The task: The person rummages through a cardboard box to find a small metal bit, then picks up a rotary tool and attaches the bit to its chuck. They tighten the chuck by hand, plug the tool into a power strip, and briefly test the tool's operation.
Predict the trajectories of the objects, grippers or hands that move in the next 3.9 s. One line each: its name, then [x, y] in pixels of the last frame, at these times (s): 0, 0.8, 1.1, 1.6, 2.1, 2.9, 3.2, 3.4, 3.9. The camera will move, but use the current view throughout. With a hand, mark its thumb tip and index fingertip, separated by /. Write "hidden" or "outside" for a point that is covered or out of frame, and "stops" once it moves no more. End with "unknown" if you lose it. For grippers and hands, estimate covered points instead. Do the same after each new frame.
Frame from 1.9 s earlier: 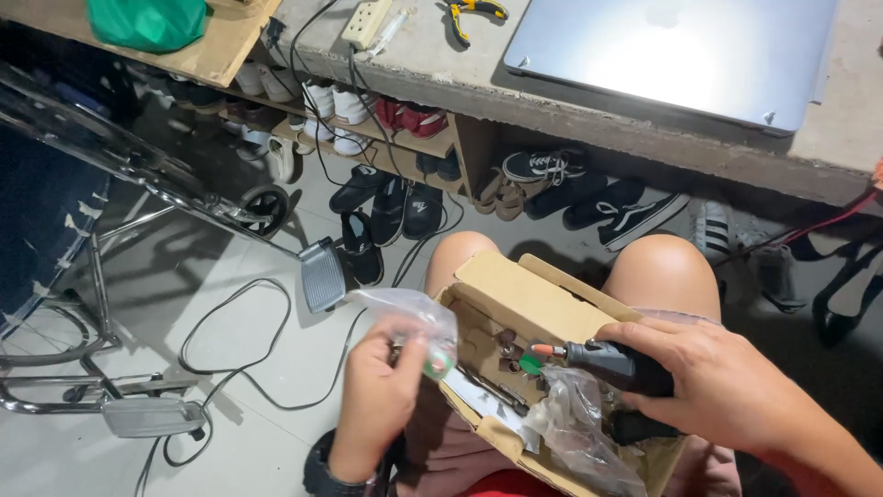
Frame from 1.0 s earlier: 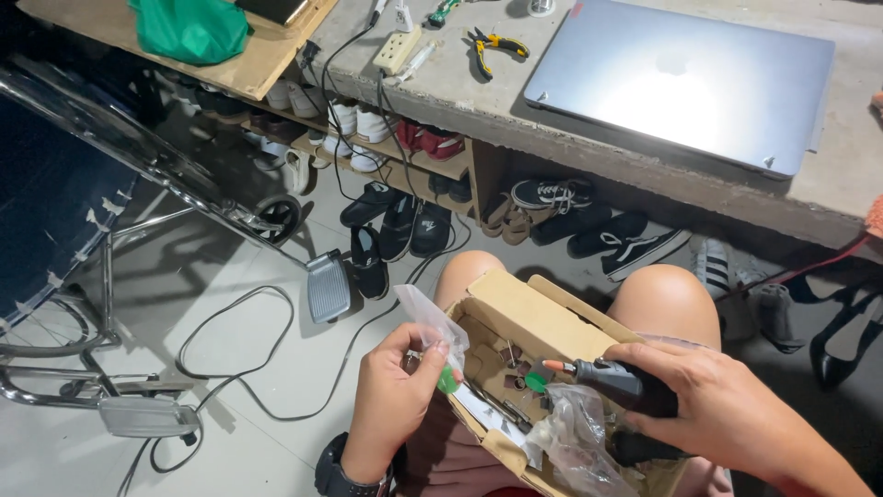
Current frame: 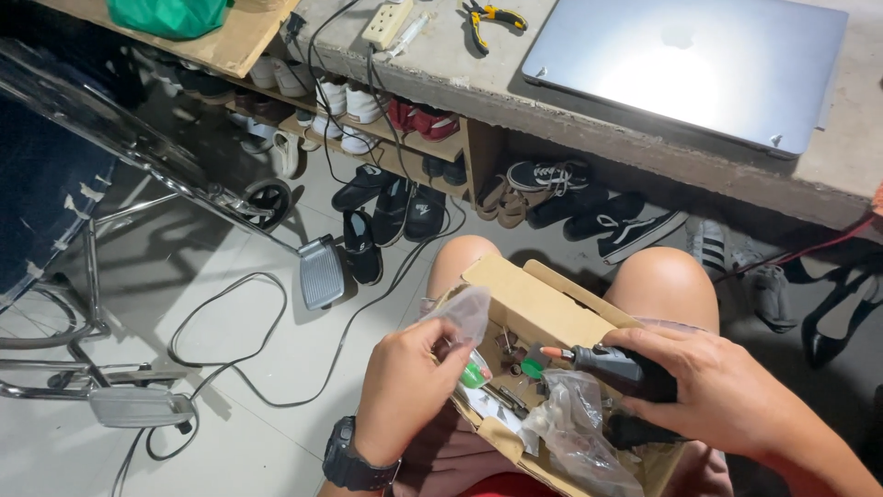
small zip bag with green part: [462, 329] [477, 317] [477, 308] stops
crumpled clear bag of accessories: [577, 425] [577, 425] [587, 435] [493, 348] [556, 338] stops
coil of tan cord: hidden hidden hidden [570, 427] [577, 430] [508, 373] [501, 353] [504, 351] [521, 366]
left hand: [468, 346]/[459, 350] [482, 358]/[474, 352] [569, 466]/[555, 440] [455, 352]/[461, 356] [542, 440]/[554, 433] [497, 358]/[478, 365] [490, 345]/[477, 338] [494, 346]/[487, 311] [532, 390]/[525, 376]

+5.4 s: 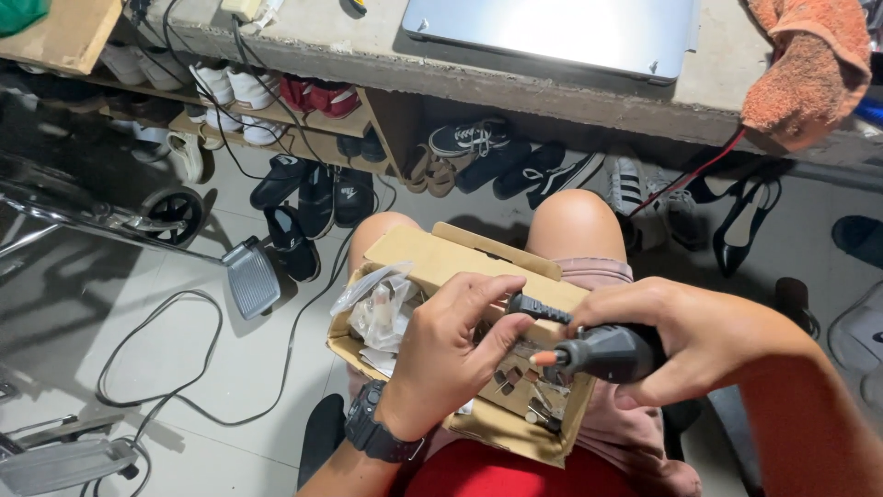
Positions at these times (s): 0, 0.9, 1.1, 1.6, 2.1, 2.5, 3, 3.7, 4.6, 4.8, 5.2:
black and grey corded rotary tool: [610, 353] [609, 355] [606, 354] [604, 352] [603, 358] [612, 357] [603, 351] [602, 348] outside [836, 93] [836, 79]
small metal bit with disc: hidden hidden hidden [442, 365] [386, 318] [372, 302] [352, 319] [384, 304] hidden hidden hidden
left hand: [524, 319]/[522, 278] [465, 396]/[471, 401] [471, 403]/[462, 401] [432, 369]/[462, 349] [421, 332]/[407, 306] [382, 303]/[382, 293] [362, 327]/[360, 289] [396, 311]/[400, 309] [688, 117]/[692, 131] [724, 57]/[739, 69] [676, 84]/[677, 102]
right hand: [617, 393]/[566, 340] [620, 398]/[571, 361] [620, 396]/[572, 360] [614, 403]/[567, 350] [619, 404]/[569, 362] [623, 402]/[569, 358] [615, 400]/[569, 351] [617, 394]/[567, 358] [801, 188]/[757, 100] [772, 97]/[752, 59] [761, 68]/[764, 56]

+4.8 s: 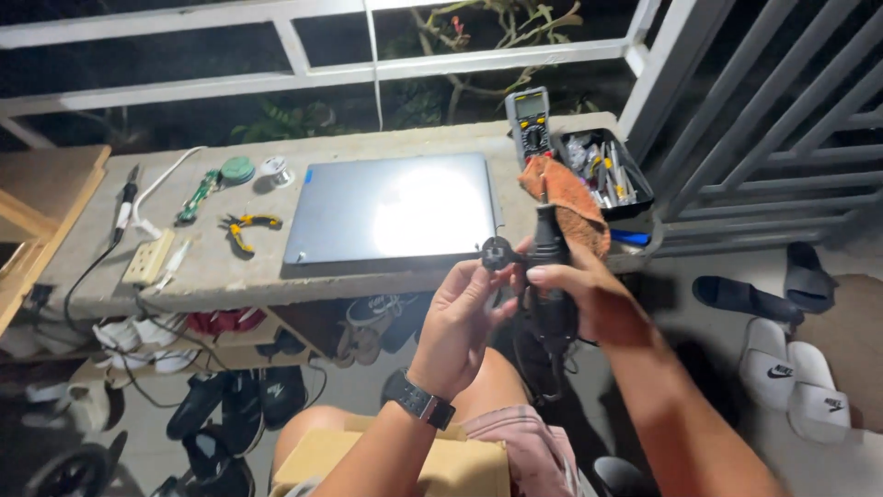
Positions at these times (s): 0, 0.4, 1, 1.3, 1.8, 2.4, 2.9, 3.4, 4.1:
open cardboard box: [393, 469] [393, 469] [393, 469] [393, 469] [393, 469] [393, 469] [423, 449] [427, 457] outside
black and grey corded rotary tool: [550, 276] [550, 266] [554, 234] [551, 236] [552, 233] [515, 195] [505, 189] [506, 198] [511, 210]
left hand: [487, 261]/[500, 265] [484, 266]/[490, 276] [520, 233]/[507, 223] [515, 245]/[510, 228] [509, 289]/[508, 285] [469, 357]/[469, 364] [366, 422]/[368, 413] [352, 435]/[350, 416] outside
right hand: [531, 273]/[518, 245] [526, 250]/[531, 234] [525, 238]/[552, 219] [526, 240]/[553, 217] [524, 240]/[557, 213] [502, 207]/[527, 186] [495, 193]/[506, 183] [489, 244]/[493, 220] outside

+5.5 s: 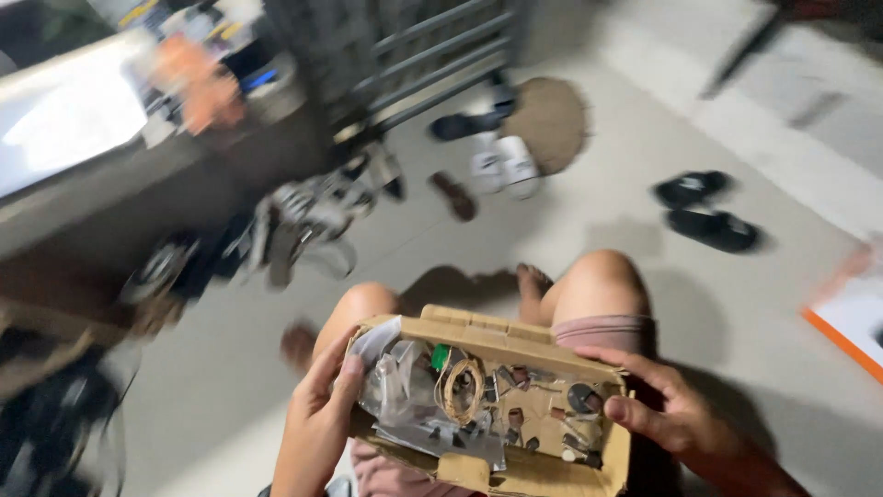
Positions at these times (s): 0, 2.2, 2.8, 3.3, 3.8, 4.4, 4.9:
open cardboard box: [486, 403] outside outside hidden hidden hidden hidden
small metal bit with disc: hidden hidden hidden hidden [267, 273] [155, 310] [82, 239]
right hand: [607, 402]/[576, 354] outside [810, 124]/[802, 127] [536, 161]/[525, 165] [275, 264]/[267, 270] [171, 297]/[167, 300] [84, 240]/[80, 240]

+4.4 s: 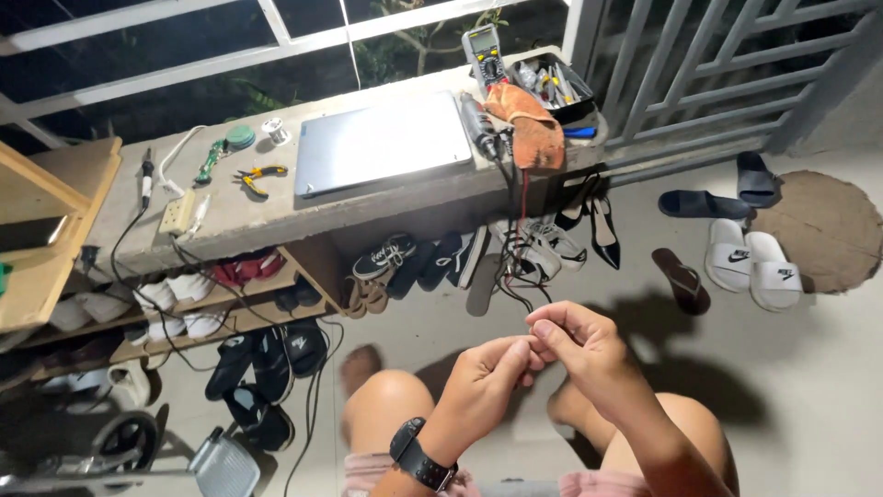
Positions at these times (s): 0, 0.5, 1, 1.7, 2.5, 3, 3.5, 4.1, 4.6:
small metal bit with disc: [531, 335] [456, 241] [438, 254] [479, 173] [516, 107] [536, 73] [478, 158] [444, 170] [443, 164]
left hand: [523, 348]/[545, 358] [441, 287]/[441, 285] [410, 277]/[412, 277] [435, 218]/[427, 222] [457, 191]/[454, 192] [460, 199]/[456, 200] [468, 162]/[469, 154] [429, 164]/[430, 153] [449, 179]/[440, 157]
right hand: [540, 325]/[529, 326] [459, 243]/[452, 242] [443, 250]/[436, 252] [483, 172]/[477, 174] [528, 84]/[515, 80] [542, 65]/[534, 62] [483, 147]/[474, 150] [453, 198]/[453, 187] [454, 161]/[450, 158]

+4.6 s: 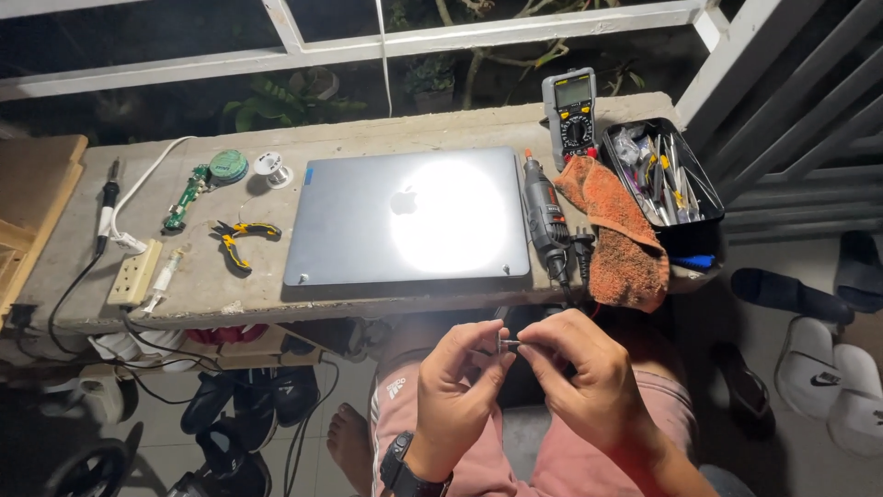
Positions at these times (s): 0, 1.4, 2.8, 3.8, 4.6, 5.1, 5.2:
small metal bit with disc: [506, 341] [511, 343] [515, 354] [509, 292] [523, 253] stops
left hand: [510, 357]/[503, 326] [517, 359]/[507, 327] [507, 355]/[518, 344] [496, 285]/[513, 278] [506, 256]/[519, 251] stops
right hand: [525, 345]/[521, 342] [537, 339]/[533, 352] [529, 360]/[523, 358] [522, 296]/[514, 298] [522, 265]/[515, 260] stops

